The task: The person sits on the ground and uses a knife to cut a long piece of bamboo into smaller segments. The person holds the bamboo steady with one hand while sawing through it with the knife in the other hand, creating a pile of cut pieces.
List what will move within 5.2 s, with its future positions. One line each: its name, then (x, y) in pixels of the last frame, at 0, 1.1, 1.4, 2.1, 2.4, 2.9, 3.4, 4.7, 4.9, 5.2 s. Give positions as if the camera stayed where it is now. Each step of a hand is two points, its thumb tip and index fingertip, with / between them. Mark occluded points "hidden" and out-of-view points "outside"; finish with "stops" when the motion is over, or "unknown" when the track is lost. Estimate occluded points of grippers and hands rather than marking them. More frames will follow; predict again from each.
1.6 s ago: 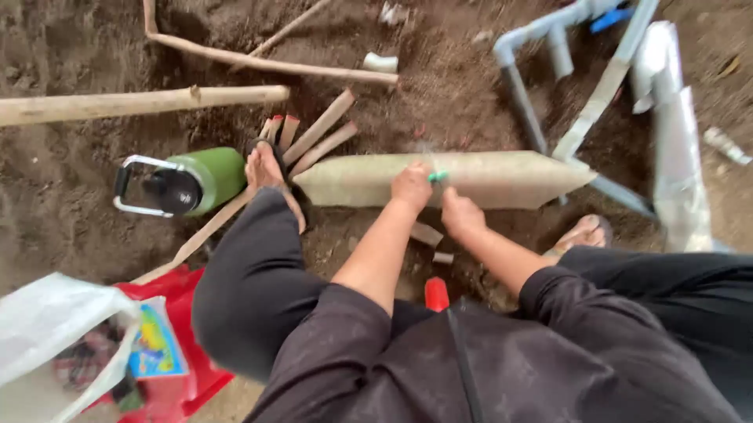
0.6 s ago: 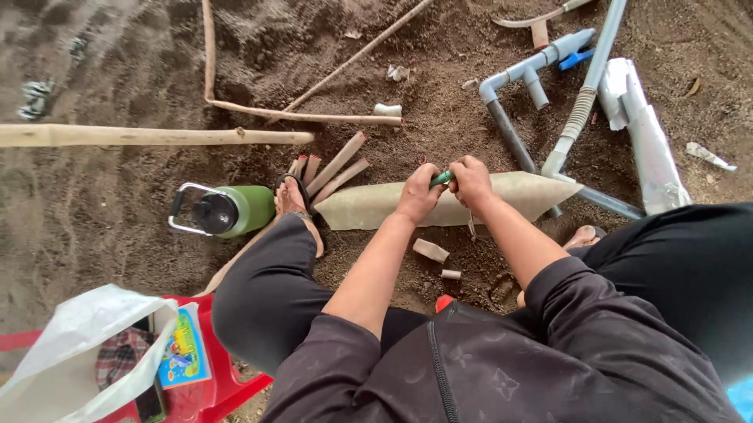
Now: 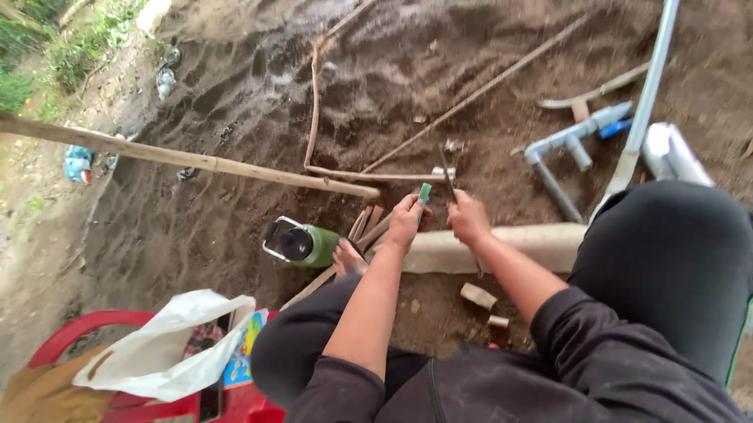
short green pipe piece: (424, 195) (451, 197) (444, 199) (447, 193) (449, 199) (454, 202) (454, 202) (462, 211) stops
thin metal saw blade: (448, 180) (463, 207) (456, 212) (454, 207) (456, 215) (454, 203) stops
left hand: (419, 199)/(427, 199) (448, 202)/(445, 198) (432, 193)/(437, 195) (434, 199)/(435, 193) (436, 204)/(439, 207) (439, 208)/(448, 208) (440, 207)/(447, 209) (450, 213)/(452, 215) stops
right hand: (450, 205)/(447, 197) (469, 220)/(472, 218) (467, 229)/(470, 228) (471, 228)/(473, 223) (470, 240)/(475, 238) (470, 223)/(476, 224) (465, 223)/(469, 223) (460, 224)/(466, 228) stops

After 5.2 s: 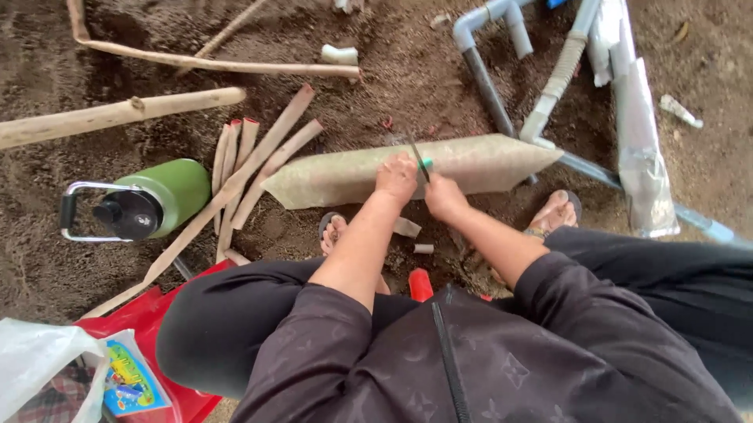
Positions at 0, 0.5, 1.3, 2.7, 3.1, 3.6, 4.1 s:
short green pipe piece: (424, 165) (414, 161) (403, 145) (393, 144) (382, 150) (391, 167) (386, 161)
thin metal saw blade: (420, 161) (433, 169) (476, 93) outside (750, 53) (710, 69) (637, 75)
grey PVC pipe assembly with blue valve: (474, 20) (474, 20) (476, 12) (722, 16) outside outside outside
left hand: (407, 172)/(410, 169) (404, 171)/(402, 165) (407, 155)/(396, 153) (390, 151)/(383, 148) (383, 159)/(373, 155) (391, 171)/(383, 167) (384, 170)/(376, 168)
right hand: (429, 187)/(429, 191) (438, 192)/(444, 190) (489, 107)/(478, 109) (715, 12)/(710, 24) outside (724, 85)/(720, 73) (655, 83)/(650, 84)

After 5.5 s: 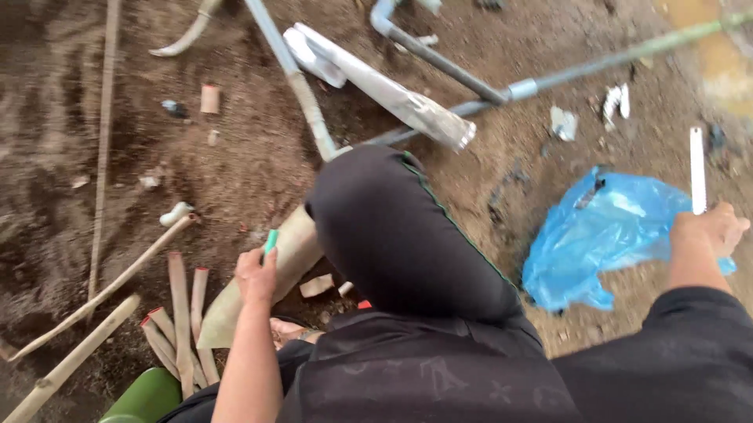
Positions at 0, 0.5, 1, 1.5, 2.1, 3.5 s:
short green pipe piece: (271, 242) (278, 235) (293, 219) (307, 226) (302, 223) (295, 223)
thin metal saw blade: (698, 176) outside (254, 181) (273, 189) (291, 197) (306, 231)
left hand: (274, 252)/(266, 253) (279, 241)/(276, 242) (291, 226)/(289, 218) (308, 233)/(304, 225) (306, 233)/(300, 232) (281, 234)/(286, 231)
right hand: (692, 215)/(707, 210) outside (299, 193)/(300, 190) (307, 207)/(317, 210) (322, 213)/(322, 203) (332, 236)/(333, 230)

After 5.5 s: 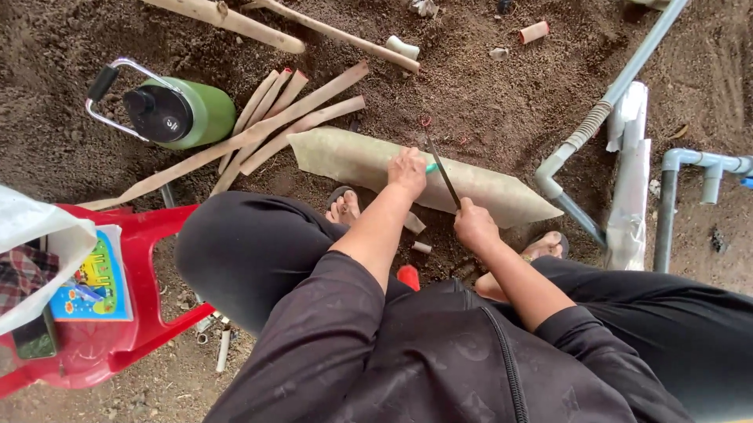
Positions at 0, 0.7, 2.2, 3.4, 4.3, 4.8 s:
short green pipe piece: (429, 168) (434, 169) (443, 186) (421, 180) (413, 180) (412, 181)
thin metal saw blade: (445, 176) (441, 177) (440, 179) (430, 206) (426, 206) (424, 207)
left hand: (400, 152)/(398, 153) (401, 157)/(396, 161) (430, 188)/(430, 190) (407, 181)/(407, 179) (404, 189)/(402, 185) (407, 192)/(402, 185)
right hand: (459, 210)/(464, 210) (456, 210)/(459, 210) (457, 230)/(459, 230) (441, 239)/(444, 240) (430, 227)/(430, 229) (433, 236)/(433, 240)

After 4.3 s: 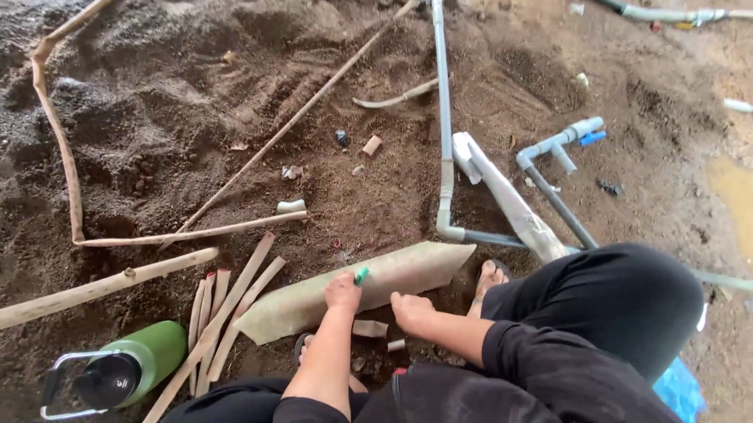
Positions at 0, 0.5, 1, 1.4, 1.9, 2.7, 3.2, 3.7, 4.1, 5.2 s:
short green pipe piece: (360, 276) (361, 276) (361, 275) (360, 274) (363, 274) (360, 268) (364, 268) (367, 272) (365, 274) (362, 260)
thin metal saw blade: (382, 291) (381, 292) (372, 287) (375, 286) (379, 283) hidden hidden (375, 282) (371, 284) (376, 270)
left hand: (357, 289)/(355, 285) (362, 288)/(355, 284) (361, 286)/(354, 283) (359, 285)/(354, 284) (360, 281)/(354, 278) (352, 277)/(351, 276) (355, 275)/(347, 266) (355, 279)/(356, 276) (351, 280)/(351, 280) (352, 270)/(357, 270)
right hand: (398, 305)/(399, 306) (404, 313)/(406, 315) (397, 311)/(400, 313) (389, 296)/(392, 297) (399, 301)/(405, 300) (410, 301)/(415, 300) (405, 298)/(410, 296) (400, 297)/(403, 295) (399, 304)/(400, 298) (407, 288)/(407, 287)

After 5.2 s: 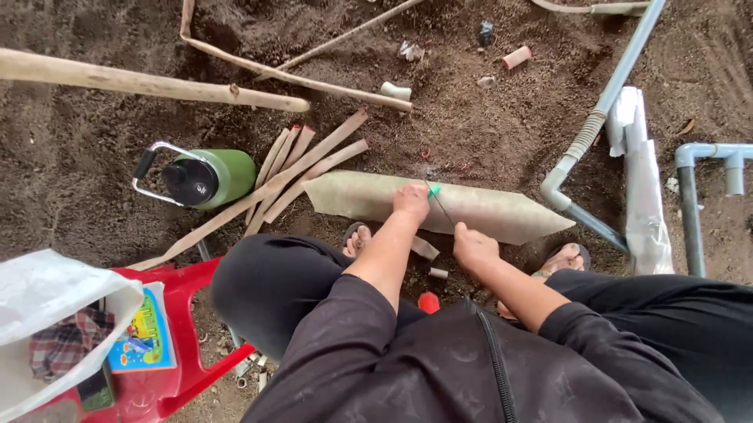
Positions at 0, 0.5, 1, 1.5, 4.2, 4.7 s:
short green pipe piece: (433, 192) (432, 163) (405, 152) (418, 148) (362, 148) (291, 201)
thin metal saw blade: (442, 207) (435, 189) (426, 168) (416, 146) hidden (677, 10)
left hand: (419, 196)/(422, 198) (423, 171)/(419, 166) (397, 160)/(394, 160) (407, 148)/(404, 146) (356, 165)/(350, 165) (287, 217)/(294, 219)
right hand: (463, 238)/(462, 237) (461, 204)/(461, 205) (433, 195)/(434, 196) (436, 185)/(436, 183) unknown

